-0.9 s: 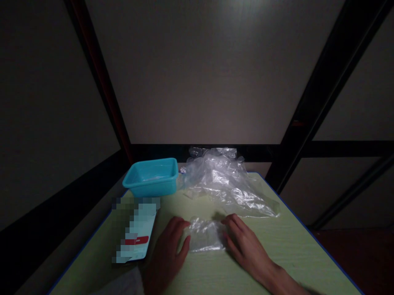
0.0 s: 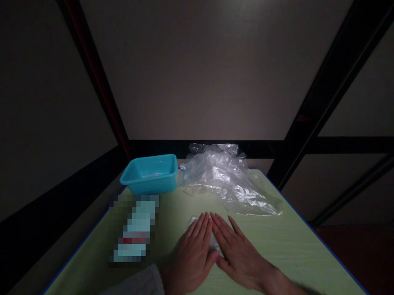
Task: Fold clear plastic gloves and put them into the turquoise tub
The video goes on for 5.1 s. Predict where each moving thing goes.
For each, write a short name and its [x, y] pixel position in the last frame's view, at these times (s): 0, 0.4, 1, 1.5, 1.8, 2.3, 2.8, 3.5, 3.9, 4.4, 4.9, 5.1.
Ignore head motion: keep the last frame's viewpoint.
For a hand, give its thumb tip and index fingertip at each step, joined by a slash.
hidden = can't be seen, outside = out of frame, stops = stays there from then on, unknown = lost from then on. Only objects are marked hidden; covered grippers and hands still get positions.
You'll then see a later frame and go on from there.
folded clear plastic glove: [208, 234] [208, 234] [208, 234] [208, 234] [211, 235] [209, 233] [209, 234] [209, 235] [206, 243] [207, 245] [209, 252] [209, 255]
left hand: [213, 252]/[215, 222] [213, 253]/[213, 223] [198, 250]/[198, 220] [177, 249]/[194, 217] [177, 249]/[202, 233] [191, 250]/[198, 256] [194, 253]/[199, 254] [191, 245]/[197, 250] [201, 261]/[210, 258] [203, 253]/[204, 265] [203, 258]/[204, 269] [186, 259]/[207, 251]
right hand: [213, 257]/[206, 224] [211, 256]/[206, 223] [213, 255]/[207, 223] [223, 240]/[214, 215] [232, 231]/[220, 221] [229, 254]/[226, 253] [228, 251]/[224, 250] [226, 252]/[231, 257] [215, 275]/[219, 280] [230, 268]/[227, 256] [221, 260]/[223, 262] [220, 274]/[223, 273]

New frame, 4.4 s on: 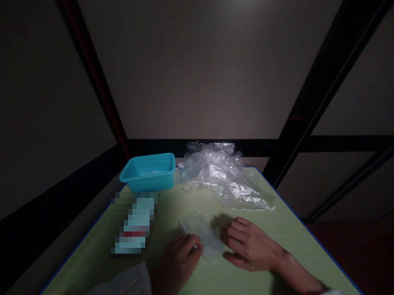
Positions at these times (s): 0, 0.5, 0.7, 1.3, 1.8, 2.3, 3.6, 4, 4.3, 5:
folded clear plastic glove: [203, 236] [205, 242] [204, 245] [208, 247] [208, 247] [207, 249] [206, 242] [207, 233] stops
left hand: [199, 244]/[201, 255] [199, 249]/[201, 258] [183, 250]/[203, 242] [200, 285]/[217, 247] [201, 287]/[217, 252] [193, 284]/[209, 242] [194, 253]/[199, 258] [193, 244]/[193, 255] [190, 239]/[194, 221] [196, 264]/[209, 234]
right hand: [224, 257]/[222, 246] [216, 250]/[218, 253] [215, 263]/[218, 262] [221, 243]/[214, 244] [222, 274]/[219, 265] [217, 273]/[226, 278] [217, 264]/[218, 264] [217, 238]/[221, 251] [216, 230]/[219, 238] [218, 228]/[212, 215]

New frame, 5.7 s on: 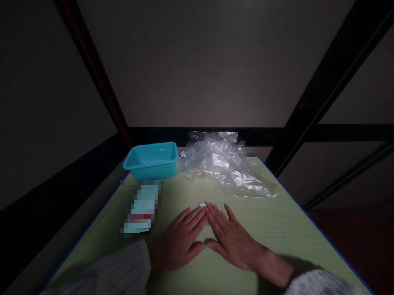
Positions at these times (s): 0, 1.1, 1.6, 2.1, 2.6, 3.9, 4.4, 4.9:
folded clear plastic glove: [209, 213] [209, 213] [209, 213] [209, 213] [209, 213] [209, 215] [210, 215] [202, 206]
left hand: [201, 245]/[211, 218] [199, 242]/[207, 217] [198, 245]/[207, 217] [196, 246]/[208, 220] [197, 248]/[209, 222] [199, 238]/[208, 223] [197, 218]/[203, 220] [196, 209]/[196, 210]
right hand: [205, 244]/[202, 211] [204, 248]/[201, 214] [214, 254]/[206, 213] [219, 258]/[209, 217] [224, 257]/[209, 220] [219, 225]/[219, 232] [219, 232]/[214, 216] [207, 209]/[215, 193]

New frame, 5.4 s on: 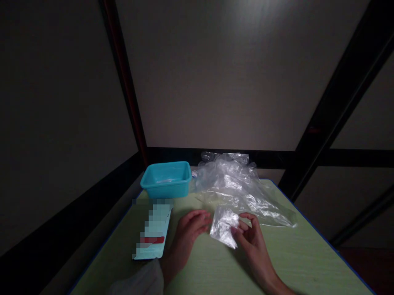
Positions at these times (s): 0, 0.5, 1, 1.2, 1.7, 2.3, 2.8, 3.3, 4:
folded clear plastic glove: [225, 226] [223, 230] [222, 231] [223, 230] [230, 227] [254, 219] [239, 203] [223, 223] [221, 227]
turquoise plastic tub: [167, 179] [167, 179] [167, 179] [167, 177] [175, 180] [205, 205] [215, 218] [217, 222] [217, 223]
left hand: [204, 216]/[204, 213] [169, 191]/[169, 188] [170, 189]/[169, 189] [173, 188]/[170, 188] [185, 195]/[182, 195] [204, 227]/[206, 218] [208, 242]/[210, 227] [210, 245]/[212, 228] [212, 246]/[214, 228]
right hand: [233, 225]/[240, 218] [230, 229]/[235, 222] [229, 230]/[235, 223] [230, 229]/[235, 222] [238, 224]/[244, 218] [260, 217]/[266, 209] [249, 201]/[251, 187] [230, 217]/[217, 206] [228, 217]/[217, 210]

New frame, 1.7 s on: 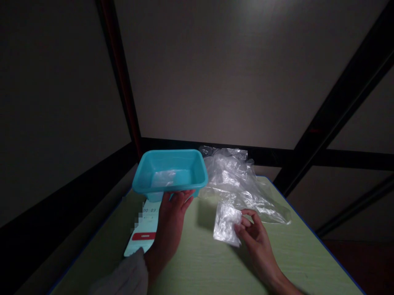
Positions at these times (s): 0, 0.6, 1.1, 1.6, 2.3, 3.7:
folded clear plastic glove: [228, 225] [254, 217] [241, 202] [220, 220] [218, 224] [189, 179]
turquoise plastic tub: [171, 175] [203, 201] [212, 213] [215, 217] [215, 217] [174, 167]
left hand: [182, 191]/[179, 191] [201, 225]/[202, 215] [205, 240]/[206, 224] [207, 243]/[208, 224] [208, 244]/[210, 225] [181, 186]/[176, 187]
right hand: [237, 223]/[242, 215] [261, 216]/[266, 207] [251, 200]/[254, 185] [228, 214]/[214, 202] [225, 214]/[213, 206] [246, 214]/[236, 211]

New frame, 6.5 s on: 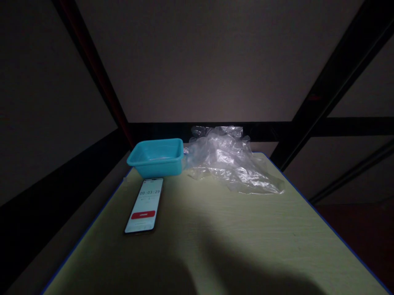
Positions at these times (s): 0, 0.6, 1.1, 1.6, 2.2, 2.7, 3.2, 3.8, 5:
unfolded clear plastic glove: hidden hidden [210, 164] [210, 164] [212, 175] [210, 182] [216, 199] [216, 210] [218, 221]

